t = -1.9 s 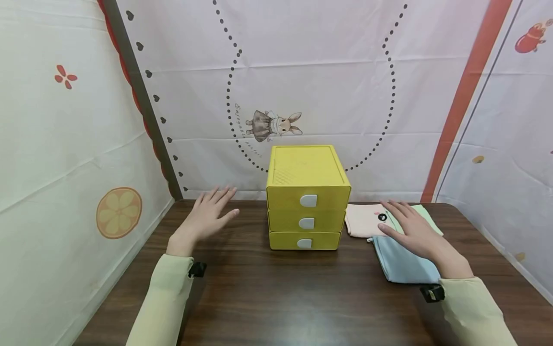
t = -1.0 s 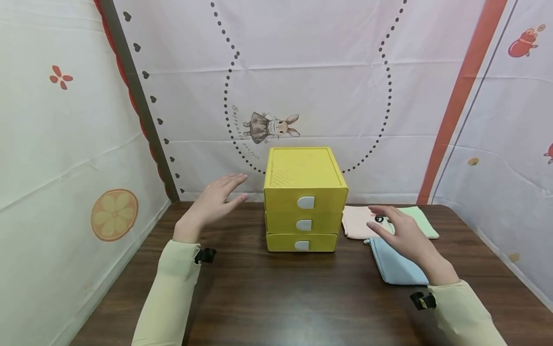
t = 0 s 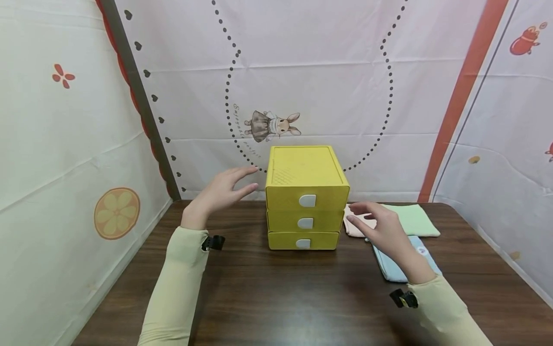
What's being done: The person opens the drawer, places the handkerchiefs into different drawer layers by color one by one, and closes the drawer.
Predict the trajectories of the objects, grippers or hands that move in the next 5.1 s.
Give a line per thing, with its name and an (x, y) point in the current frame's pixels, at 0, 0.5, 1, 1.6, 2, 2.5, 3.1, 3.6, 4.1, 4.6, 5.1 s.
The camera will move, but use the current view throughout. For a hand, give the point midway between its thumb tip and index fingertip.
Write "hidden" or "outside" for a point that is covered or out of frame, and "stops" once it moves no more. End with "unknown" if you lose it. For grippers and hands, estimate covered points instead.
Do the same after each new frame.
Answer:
left hand: (254, 177) (259, 174) (263, 175) stops
right hand: (347, 214) (337, 213) (323, 213) (314, 211) (311, 211) (309, 210) (309, 209) (309, 209) (309, 210) (309, 213) (310, 217)

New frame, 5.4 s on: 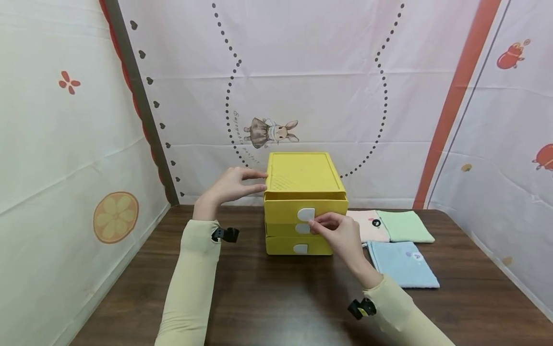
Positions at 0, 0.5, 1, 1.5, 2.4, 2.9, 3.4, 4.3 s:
yellow drawer with white handle: (306, 212) (307, 216) (307, 219) (308, 224) (309, 231) (309, 234) (310, 239) (310, 245)
right hand: (308, 224) (308, 228) (309, 232) (311, 238) (313, 244) (312, 249) (313, 254) (313, 260)

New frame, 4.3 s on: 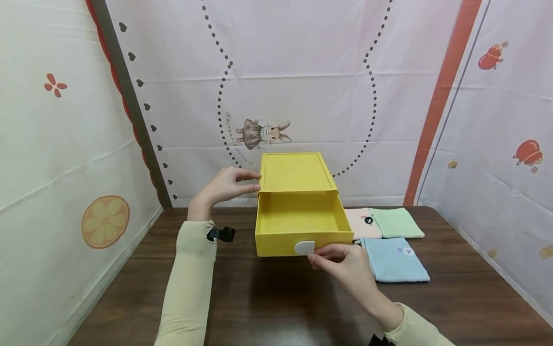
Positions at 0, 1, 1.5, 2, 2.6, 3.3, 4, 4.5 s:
right hand: (307, 258) (307, 262) (308, 261) (311, 263) (329, 272) (362, 262) (381, 248) (393, 247)

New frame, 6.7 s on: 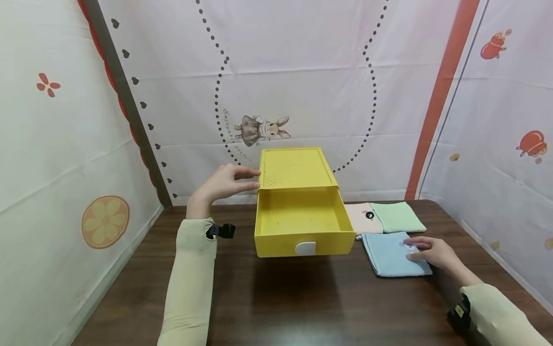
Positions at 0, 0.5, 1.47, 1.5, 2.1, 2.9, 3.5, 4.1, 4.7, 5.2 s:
folded light blue handkerchief: (396, 254) (396, 254) (395, 254) (395, 254) (395, 250) (397, 241) (404, 230) (411, 216) (409, 206) (402, 196)
right hand: (404, 250) (403, 249) (402, 247) (402, 247) (402, 241) (406, 228) (416, 217) (425, 203) (423, 191) (418, 182)

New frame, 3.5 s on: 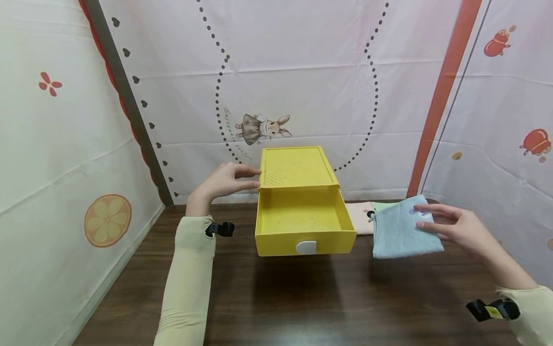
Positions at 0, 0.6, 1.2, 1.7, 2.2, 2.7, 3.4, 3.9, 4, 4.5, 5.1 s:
folded light blue handkerchief: (404, 230) (410, 215) (409, 205) (402, 195) (394, 188) (381, 187) (359, 191) (351, 195) (349, 195) (338, 198) (330, 203)
right hand: (417, 216) (426, 203) (424, 190) (420, 181) (412, 173) (397, 170) (370, 175) (360, 179) (358, 179) (344, 181) (334, 188)

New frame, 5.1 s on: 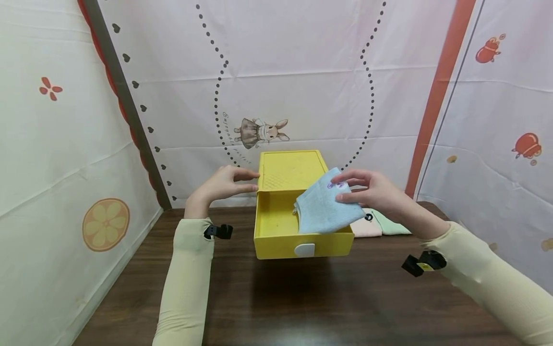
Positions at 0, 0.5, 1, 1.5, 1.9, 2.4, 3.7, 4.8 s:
folded light blue handkerchief: (327, 205) (324, 206) (321, 211) (322, 211) (321, 212) (315, 214) (307, 217) (303, 218)
right hand: (331, 191) (327, 194) (326, 202) (331, 203) (330, 204) (325, 207) (320, 213) (318, 216)

